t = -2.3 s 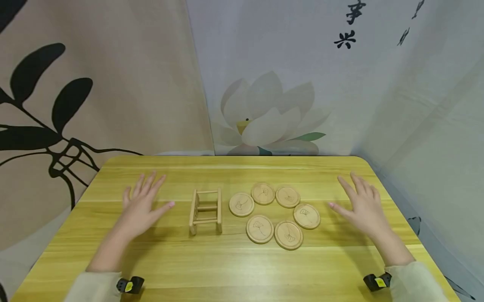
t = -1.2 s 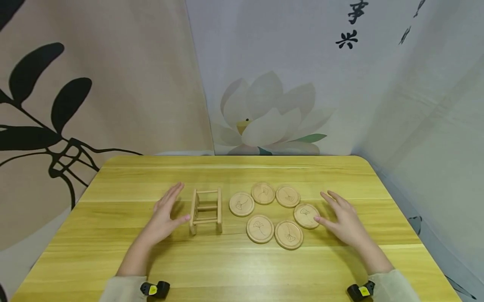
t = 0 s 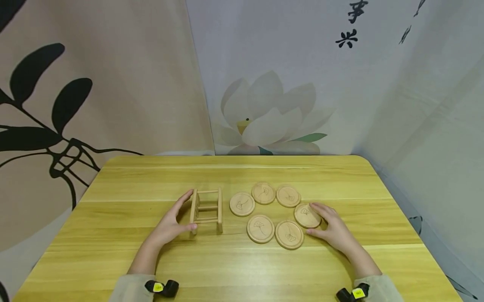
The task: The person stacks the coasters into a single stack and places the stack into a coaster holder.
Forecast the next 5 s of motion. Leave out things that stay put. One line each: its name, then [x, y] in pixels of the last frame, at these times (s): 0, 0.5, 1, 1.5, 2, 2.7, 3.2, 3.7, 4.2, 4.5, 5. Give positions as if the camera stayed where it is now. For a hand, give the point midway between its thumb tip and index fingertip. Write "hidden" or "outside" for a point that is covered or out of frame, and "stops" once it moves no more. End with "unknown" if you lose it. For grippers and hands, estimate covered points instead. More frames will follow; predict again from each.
round wooden coaster: [307, 216] [307, 216] [307, 216] [308, 214] [305, 217] [295, 222] [285, 225] [274, 226] [267, 227] [264, 228] [262, 229]
right hand: [303, 217] [303, 217] [303, 217] [304, 216] [302, 219] [291, 224] [282, 227] [272, 228] [264, 230] [261, 230] [258, 231]

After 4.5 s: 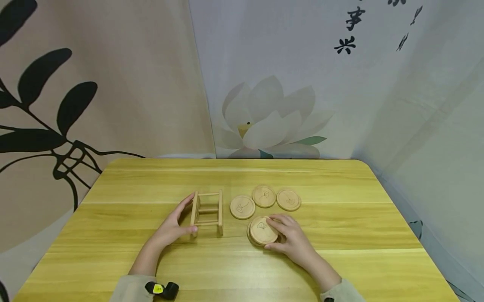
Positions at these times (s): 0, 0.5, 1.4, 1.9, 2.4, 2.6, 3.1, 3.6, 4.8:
right hand: [261, 232] [259, 234] [258, 234] [260, 224] [260, 209] [258, 204] [250, 200] [244, 202] [238, 208]

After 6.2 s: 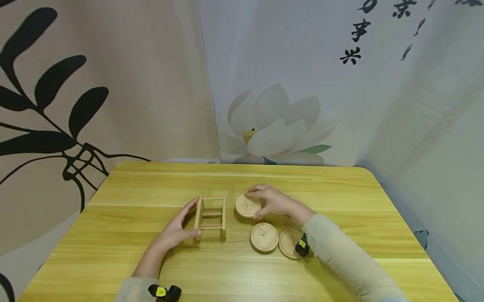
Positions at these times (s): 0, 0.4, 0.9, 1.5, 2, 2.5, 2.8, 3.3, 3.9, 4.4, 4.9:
round wooden coaster: [248, 206] [250, 203] [255, 203] [262, 209] [265, 216] [265, 225] [266, 229] [266, 234] stops
right hand: [244, 206] [247, 204] [251, 204] [258, 210] [262, 218] [262, 226] [262, 231] [262, 236] [261, 237] [260, 237] [266, 236]

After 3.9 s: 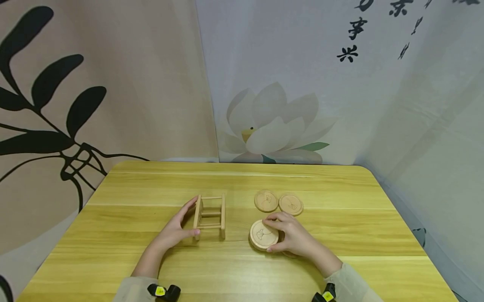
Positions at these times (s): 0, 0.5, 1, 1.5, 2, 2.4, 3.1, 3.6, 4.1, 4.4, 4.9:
right hand: [260, 236] [259, 236] [264, 235] [278, 235] [286, 240] [288, 242] [287, 242] [288, 243] [291, 241] [290, 239] [283, 236]

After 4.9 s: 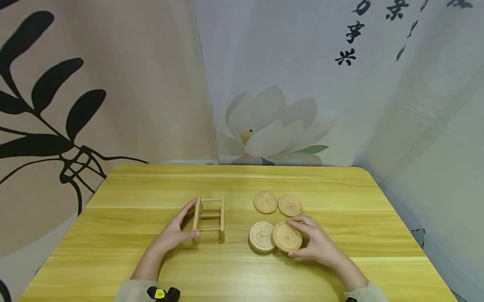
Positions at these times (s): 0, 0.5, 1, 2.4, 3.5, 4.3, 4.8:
round wooden coaster: [287, 237] [280, 236] [273, 234] [265, 234] stops
right hand: [282, 237] [275, 237] [268, 235] [260, 235] [275, 220] [286, 209] [287, 208]

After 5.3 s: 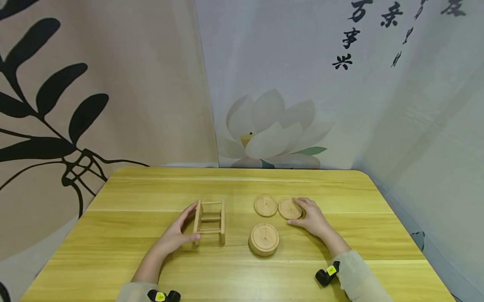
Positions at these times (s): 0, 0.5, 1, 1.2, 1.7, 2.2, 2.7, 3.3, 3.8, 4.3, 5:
round wooden coaster: [290, 209] [291, 209] [291, 209] [292, 209] [292, 209] [291, 212] [289, 215] [282, 219] [277, 224] [270, 230] [266, 236]
right hand: [286, 209] [285, 208] [286, 208] [286, 208] [287, 208] [286, 211] [284, 215] [278, 219] [273, 225] [265, 231] [261, 237]

